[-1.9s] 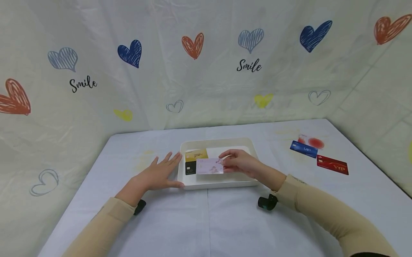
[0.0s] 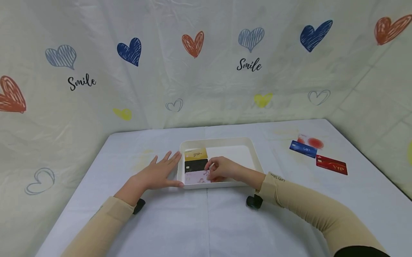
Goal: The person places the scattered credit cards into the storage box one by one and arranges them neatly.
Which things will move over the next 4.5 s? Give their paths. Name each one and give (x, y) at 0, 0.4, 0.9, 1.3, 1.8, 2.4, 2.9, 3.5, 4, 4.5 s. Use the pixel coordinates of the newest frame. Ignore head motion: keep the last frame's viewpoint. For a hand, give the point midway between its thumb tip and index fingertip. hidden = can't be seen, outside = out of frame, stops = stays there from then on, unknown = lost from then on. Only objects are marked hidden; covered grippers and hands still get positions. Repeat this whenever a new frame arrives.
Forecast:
right hand: (211, 175) (211, 177) (212, 177) (211, 179) (211, 180) (212, 178) (221, 168) (242, 155) (266, 146) (287, 140)

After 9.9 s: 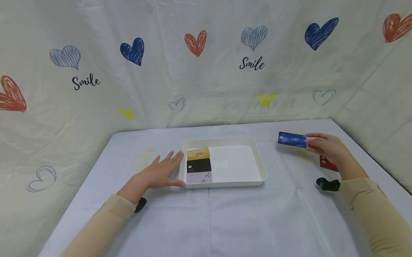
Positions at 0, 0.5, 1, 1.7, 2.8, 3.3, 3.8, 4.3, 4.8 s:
blue VIP card: (292, 140) (277, 137) (258, 141) (236, 145) (215, 148) (217, 148) (219, 150) stops
right hand: (312, 137) (294, 135) (276, 137) (253, 141) (233, 144) (234, 144) (236, 145) (237, 144) (234, 152)

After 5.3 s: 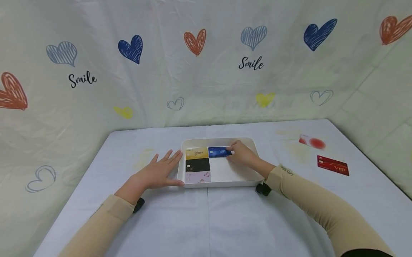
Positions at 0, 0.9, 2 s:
right hand: (233, 153) (234, 151) (267, 139)

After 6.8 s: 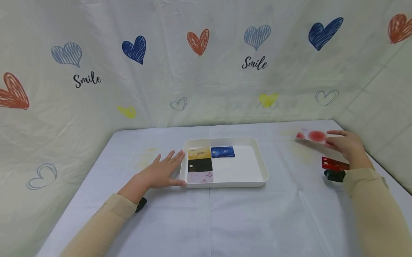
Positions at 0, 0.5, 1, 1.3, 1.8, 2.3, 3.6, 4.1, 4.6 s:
white card with red circles: (312, 136) (297, 135) (284, 133) (278, 133) (268, 138) (259, 145) (226, 155) (225, 158) (224, 161)
right hand: (332, 136) (318, 132) (303, 131) (295, 132) (285, 136) (277, 142) (244, 152) (240, 154) (240, 155)

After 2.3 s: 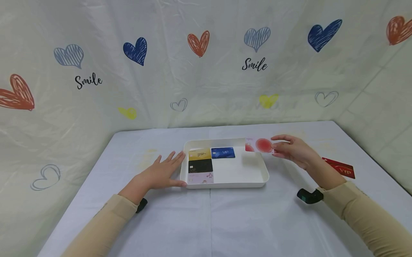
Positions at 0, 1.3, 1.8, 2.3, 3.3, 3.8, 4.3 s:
white card with red circles: (259, 146) (227, 155) (225, 159) (225, 161) stops
right hand: (276, 142) (244, 153) (241, 155) (240, 156) (239, 162) stops

